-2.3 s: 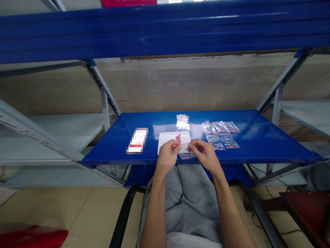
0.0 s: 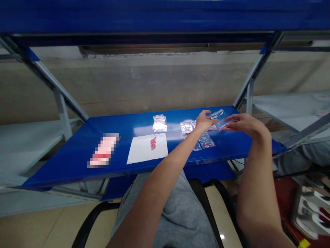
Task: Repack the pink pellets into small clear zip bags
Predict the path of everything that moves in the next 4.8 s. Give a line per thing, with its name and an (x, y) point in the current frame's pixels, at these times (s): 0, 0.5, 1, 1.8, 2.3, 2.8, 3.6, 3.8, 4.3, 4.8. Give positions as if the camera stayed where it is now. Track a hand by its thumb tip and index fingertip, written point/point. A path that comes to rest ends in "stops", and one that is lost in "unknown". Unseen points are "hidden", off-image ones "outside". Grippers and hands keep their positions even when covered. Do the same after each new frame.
small clear zip bag with pink pellets: (219, 121) (220, 120) (217, 122) (209, 128) stops
small clear zip bag: (160, 123) (160, 123) (160, 123) (160, 125) (159, 125) (152, 147) (160, 154) (158, 153) stops
left hand: (216, 121)/(210, 112) (216, 121)/(218, 115) (215, 127)/(220, 123) (153, 127)/(154, 122) (153, 124)/(152, 118) (147, 140)/(149, 137) (155, 152)/(154, 151) (156, 156)/(156, 151) (155, 155)/(153, 154) (152, 155)/(150, 152)

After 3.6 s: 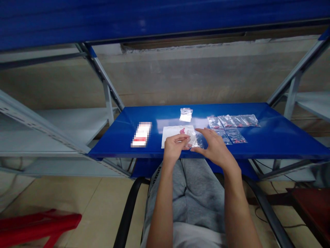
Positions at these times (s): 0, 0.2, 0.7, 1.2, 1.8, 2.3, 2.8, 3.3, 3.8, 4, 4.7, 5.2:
left hand: (192, 138)/(189, 137) (194, 141)/(191, 138) (192, 141)/(188, 140) (187, 141)/(184, 138) (180, 139)/(181, 133) (181, 137)/(182, 133) (188, 137)/(188, 132) (183, 137)/(183, 133) (183, 138)/(184, 134) (183, 138)/(184, 134) (192, 139)/(191, 134) (180, 138)/(182, 134)
right hand: (192, 147)/(193, 131) (190, 149)/(191, 132) (189, 147)/(188, 135) (187, 149)/(188, 136) (191, 146)/(192, 137) (191, 145)/(191, 134) stops

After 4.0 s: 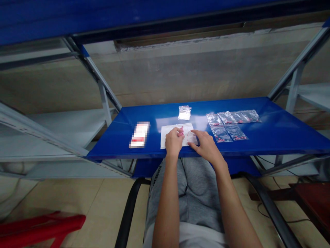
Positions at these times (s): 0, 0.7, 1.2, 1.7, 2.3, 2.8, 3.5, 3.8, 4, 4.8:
left hand: (182, 137)/(183, 133) (190, 137)/(189, 133) (179, 137)/(180, 132) (183, 136)/(183, 133) (187, 135)/(187, 133) (182, 137)/(183, 132) (182, 136)/(186, 132) (183, 135)/(186, 131) (183, 132)/(183, 129) (180, 136)/(183, 131)

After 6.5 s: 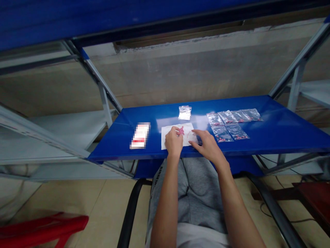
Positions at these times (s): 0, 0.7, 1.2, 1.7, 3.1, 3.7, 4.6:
small clear zip bag: (193, 137) (193, 138) (193, 135) (193, 138) (197, 131) (198, 130) (199, 134)
left hand: (180, 135)/(181, 131) (189, 135)/(188, 133) (194, 138)/(190, 131) (188, 135)/(184, 131) (193, 139)/(190, 139) (196, 140)/(191, 140) (197, 146)/(192, 139)
right hand: (191, 142)/(191, 132) (190, 141)/(190, 132) (192, 139)/(190, 130) (195, 136)/(194, 128) (194, 138)/(194, 134) (193, 139)/(196, 134) (193, 142)/(194, 141)

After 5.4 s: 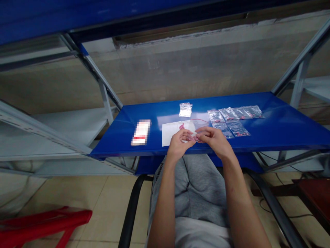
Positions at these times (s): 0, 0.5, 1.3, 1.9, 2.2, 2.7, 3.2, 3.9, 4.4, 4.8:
small clear zip bag: (197, 130) (192, 129) (189, 130) (186, 134) (189, 134) (191, 136) (192, 138) (192, 140) stops
left hand: (198, 142)/(193, 135) (198, 138)/(192, 136) (190, 133)/(189, 134) (180, 128)/(180, 129) (185, 130)/(184, 129) (189, 131)/(186, 131) (188, 132)/(187, 136) (191, 134)/(191, 135) stops

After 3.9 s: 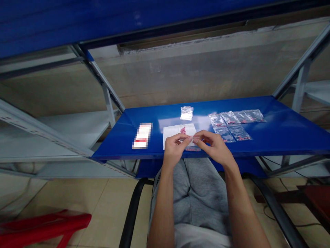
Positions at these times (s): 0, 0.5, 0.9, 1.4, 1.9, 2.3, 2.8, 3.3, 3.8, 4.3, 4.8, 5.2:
small clear zip bag: (193, 143) (194, 143) (194, 145) (204, 147) (247, 124) (271, 104) (268, 110) (271, 113) stops
small clear zip bag: (187, 114) (187, 114) (187, 114) (187, 114) (187, 114) (187, 114) (187, 114) (187, 114) (187, 114) (188, 115) (182, 116) (182, 134)
left hand: (192, 138)/(192, 139) (193, 138)/(192, 136) (193, 138)/(193, 139) (200, 136)/(202, 139) (241, 114)/(242, 117) (268, 102)/(268, 99) (262, 106)/(266, 104) (265, 108)/(269, 105) (188, 127)/(188, 121) (186, 117)/(184, 113) (187, 120)/(176, 102) (187, 137)/(179, 121)
right hand: (193, 140)/(192, 141) (195, 137)/(195, 141) (196, 137)/(195, 142) (207, 137)/(205, 141) (253, 125)/(249, 124) (275, 110)/(277, 108) (270, 112)/(271, 114) (278, 113)/(280, 110) (218, 110)/(216, 108) (193, 110)/(191, 109) (187, 114)/(187, 115) (185, 133)/(185, 136)

